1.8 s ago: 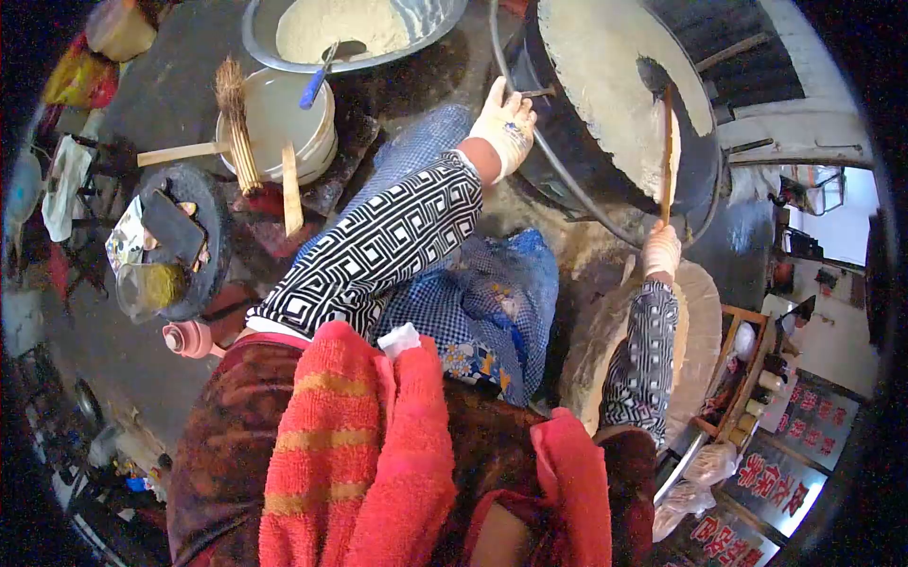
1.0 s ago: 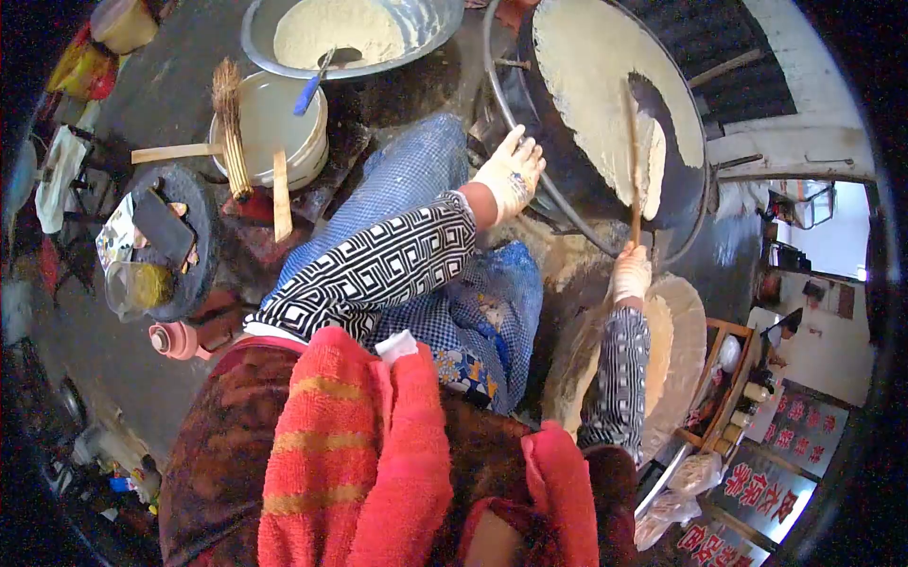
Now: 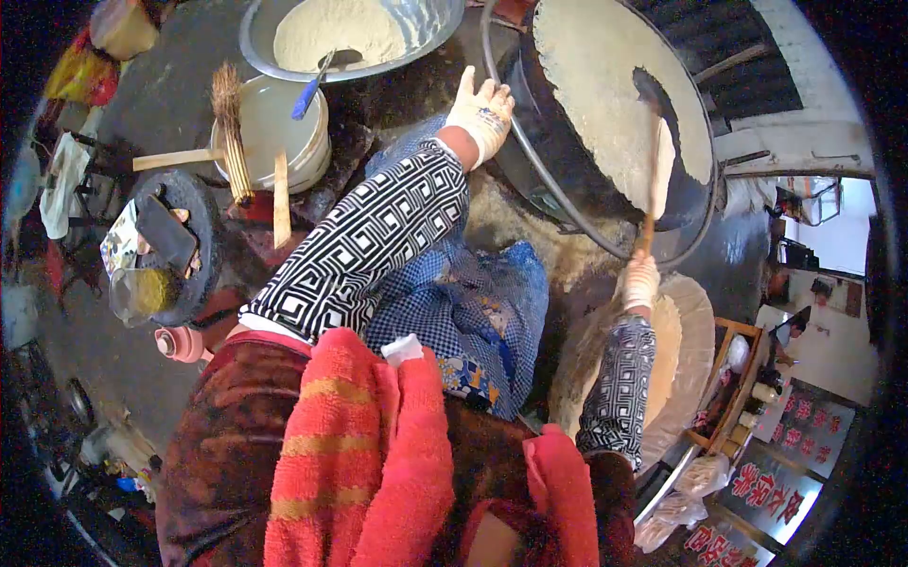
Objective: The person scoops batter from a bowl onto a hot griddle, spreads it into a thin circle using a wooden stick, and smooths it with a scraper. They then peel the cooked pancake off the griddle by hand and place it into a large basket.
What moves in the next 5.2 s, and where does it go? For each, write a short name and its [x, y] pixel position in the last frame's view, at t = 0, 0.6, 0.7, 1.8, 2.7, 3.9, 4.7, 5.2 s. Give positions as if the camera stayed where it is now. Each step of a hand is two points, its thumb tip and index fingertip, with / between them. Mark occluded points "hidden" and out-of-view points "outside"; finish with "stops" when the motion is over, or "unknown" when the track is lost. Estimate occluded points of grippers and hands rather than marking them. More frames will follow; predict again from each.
long wooden spreading stick: [654, 181] [637, 164] [662, 174] [658, 172] [645, 183] [607, 217] [644, 158] [643, 158]
round rotating griddle with metal ring: [613, 111] [618, 106] [618, 107] [616, 110] [610, 122] [618, 120] [638, 101] [627, 97]
left hand: [498, 117]/[508, 97] [525, 187]/[541, 159] [522, 179]/[536, 153] [511, 166]/[527, 146] [530, 201]/[543, 172] [520, 187]/[534, 156] [500, 139]/[510, 107] [502, 119]/[518, 93]
right hand: [639, 247]/[640, 261] [638, 239]/[639, 252] [647, 237]/[648, 250] [645, 236]/[645, 247] [632, 242]/[634, 256] [601, 313]/[604, 321] [646, 237]/[650, 247] [647, 251]/[653, 259]

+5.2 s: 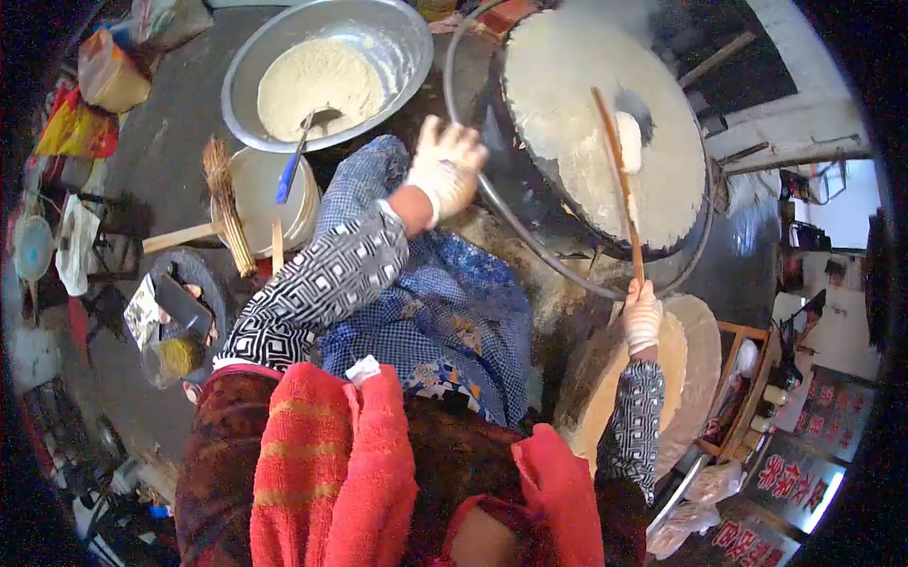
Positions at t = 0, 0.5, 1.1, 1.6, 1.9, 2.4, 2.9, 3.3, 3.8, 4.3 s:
long wooden spreading stick: [624, 187] [645, 196] [641, 190] [658, 192] [654, 185] [655, 197] [627, 196] [643, 235] [602, 217] [598, 188]
round rotating griddle with metal ring: [596, 135] [589, 146] [640, 135] [625, 140] [626, 148] [641, 136] [639, 145] stops
metal ladle with blue handle: [301, 146] [301, 146] [301, 146] [301, 146] [301, 146] [301, 146] [301, 146] [304, 141] [370, 80] [593, 136]
left hand: [467, 181]/[481, 150] [478, 205]/[487, 181] [515, 229]/[532, 203] [464, 174]/[465, 166] [456, 150]/[458, 141] [514, 243]/[506, 225] [529, 314]/[543, 288] [296, 183]/[287, 159] [380, 149]/[363, 113] [597, 193]/[583, 165]
right hand: [632, 283]/[639, 290] [642, 273]/[646, 285] [643, 272]/[646, 281] [658, 269]/[657, 279] [653, 268]/[645, 255] [644, 261]/[639, 246] [613, 251]/[609, 236] [613, 269]/[615, 252] [583, 261]/[582, 245] [575, 241]/[569, 224]

